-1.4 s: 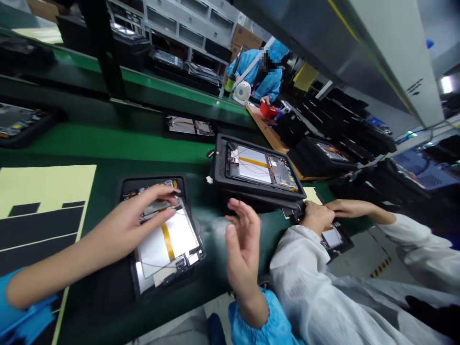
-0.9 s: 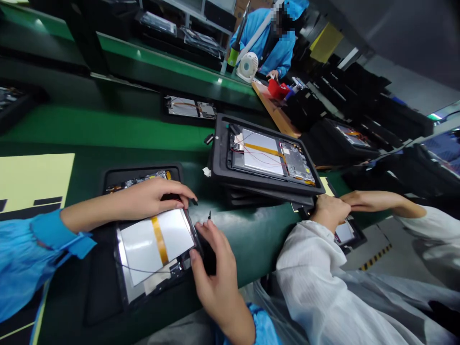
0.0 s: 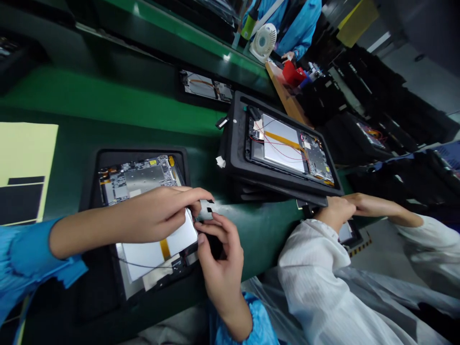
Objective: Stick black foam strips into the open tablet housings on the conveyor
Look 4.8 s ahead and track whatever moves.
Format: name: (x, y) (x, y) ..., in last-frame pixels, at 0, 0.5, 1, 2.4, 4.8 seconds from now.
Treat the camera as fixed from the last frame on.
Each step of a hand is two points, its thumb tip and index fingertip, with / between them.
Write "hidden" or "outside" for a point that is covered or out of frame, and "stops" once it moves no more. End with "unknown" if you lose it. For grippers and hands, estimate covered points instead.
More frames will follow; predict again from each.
open tablet in black foam tray: (147, 225) (150, 226) (150, 226) (150, 226) outside
small black foam strip: (209, 211) (208, 209) (204, 213) (190, 203) hidden
small black foam strip: (211, 201) (205, 195) (210, 187) (208, 179) hidden
left hand: (184, 209)/(211, 201) (184, 201)/(203, 202) (187, 192)/(207, 191) (185, 192)/(209, 183) unknown
right hand: (203, 237)/(211, 216) (205, 238)/(206, 216) (205, 239)/(202, 220) (188, 205)/(192, 202) outside

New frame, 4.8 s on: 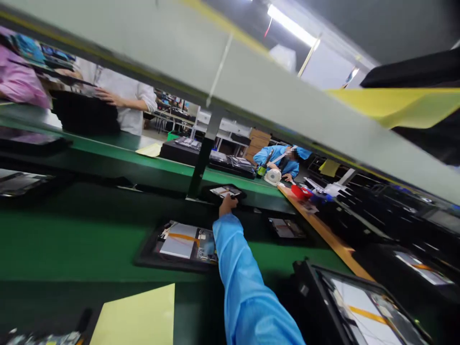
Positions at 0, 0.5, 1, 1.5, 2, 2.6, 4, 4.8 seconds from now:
open tablet in black foam tray: (225, 193) (214, 199) stops
open tablet in black foam tray: (183, 244) (188, 251) (194, 244) outside outside outside stops
right hand: (218, 185)/(221, 181) (225, 226)/(228, 222) (221, 228)/(225, 226) outside/(212, 332) outside unknown

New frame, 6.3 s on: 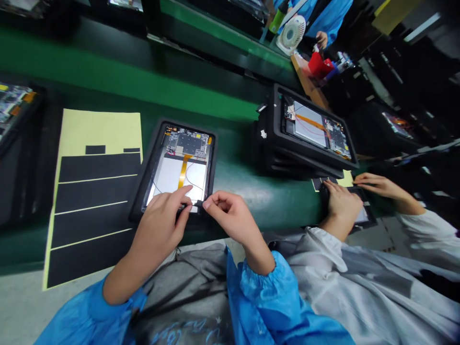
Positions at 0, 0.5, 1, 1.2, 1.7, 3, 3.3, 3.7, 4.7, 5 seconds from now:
small black foam strip: (201, 202) (195, 193) (201, 195) (214, 197) (199, 203) (198, 204) (198, 202) (199, 203) stops
left hand: (187, 204)/(192, 189) (180, 209)/(191, 198) (184, 210)/(191, 198) (185, 208)/(193, 196) (182, 208)/(189, 198) (180, 208)/(188, 200) (171, 209)/(186, 211) (167, 223)/(189, 218) (177, 215)/(193, 213) (175, 214)/(199, 210)
right hand: (204, 203)/(206, 208) (199, 207)/(191, 198) (204, 210)/(196, 201) (209, 199)/(209, 204) (194, 203)/(199, 210) (197, 203)/(199, 210) (197, 203)/(200, 211) (202, 201)/(205, 212) (210, 202)/(208, 209) (208, 206)/(201, 206)

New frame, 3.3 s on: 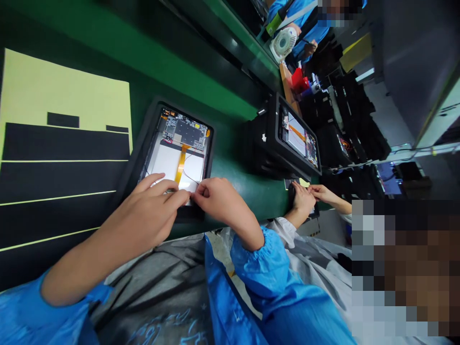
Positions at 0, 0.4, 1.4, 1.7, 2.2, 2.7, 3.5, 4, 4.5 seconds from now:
small black foam strip: (63, 117) (63, 117) (63, 117) (63, 117) (63, 117) (63, 117) (63, 117) (81, 111) hidden
left hand: (173, 202)/(185, 204) (165, 216)/(187, 211) (179, 208)/(192, 206) (175, 207)/(200, 204) (174, 210)/(198, 207) (179, 209)/(198, 210) (105, 174)/(92, 145) (111, 174)/(100, 144) (111, 175)/(101, 146)
right hand: (193, 195)/(197, 204) (200, 195)/(205, 205) (207, 195)/(204, 202) (206, 199)/(198, 199) (196, 218)/(194, 201) (219, 200)/(209, 200) (98, 115)/(75, 109) (86, 110)/(71, 112) (79, 107)/(74, 113)

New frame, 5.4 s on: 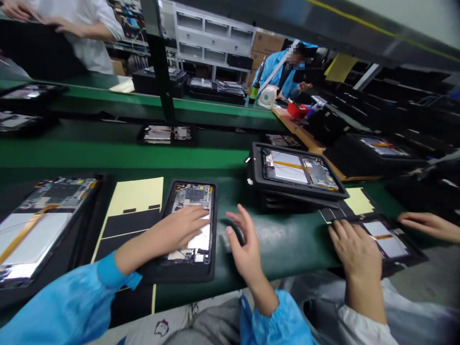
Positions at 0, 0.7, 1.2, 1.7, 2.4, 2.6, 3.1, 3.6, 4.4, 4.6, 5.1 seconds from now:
small black foam strip: hidden (212, 236) (211, 240) (208, 242) (210, 238) (212, 237) (212, 237) (211, 238) (212, 233) (208, 217) (206, 215)
left hand: (201, 229)/(210, 224) (211, 205)/(210, 209) (201, 230)/(210, 234) (206, 209)/(207, 212) (207, 202)/(204, 209) (207, 202)/(205, 204) (205, 215)/(212, 223) (204, 213)/(209, 222) (207, 206)/(207, 218) stops
right hand: (230, 227)/(237, 206) (209, 270)/(207, 241) (208, 275)/(207, 248) (206, 277)/(205, 250) (206, 273)/(205, 244) (208, 269)/(208, 242) (205, 274)/(206, 245) (205, 272)/(206, 245) (213, 234)/(213, 236) (208, 220)/(211, 220) (208, 216)/(211, 217)

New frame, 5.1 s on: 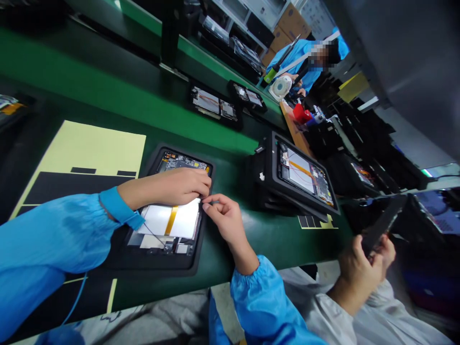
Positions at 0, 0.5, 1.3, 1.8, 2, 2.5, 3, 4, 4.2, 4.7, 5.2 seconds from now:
left hand: (202, 191)/(199, 204) (200, 190)/(201, 203) (200, 191)/(201, 204) (199, 191)/(201, 204) (199, 191)/(201, 204) (199, 191)/(200, 204) (198, 190)/(200, 204) (198, 190)/(201, 203) (198, 191)/(201, 204) (198, 189)/(203, 201) (197, 183)/(203, 195)
right hand: (204, 204)/(204, 205) (204, 209)/(205, 209) (207, 207)/(208, 208) (202, 207)/(204, 209) (202, 205)/(204, 208) (203, 207)/(206, 208) (201, 211)/(206, 215) (198, 203)/(203, 207) (197, 205)/(201, 207) (190, 231)/(195, 209) (207, 222)/(208, 205)

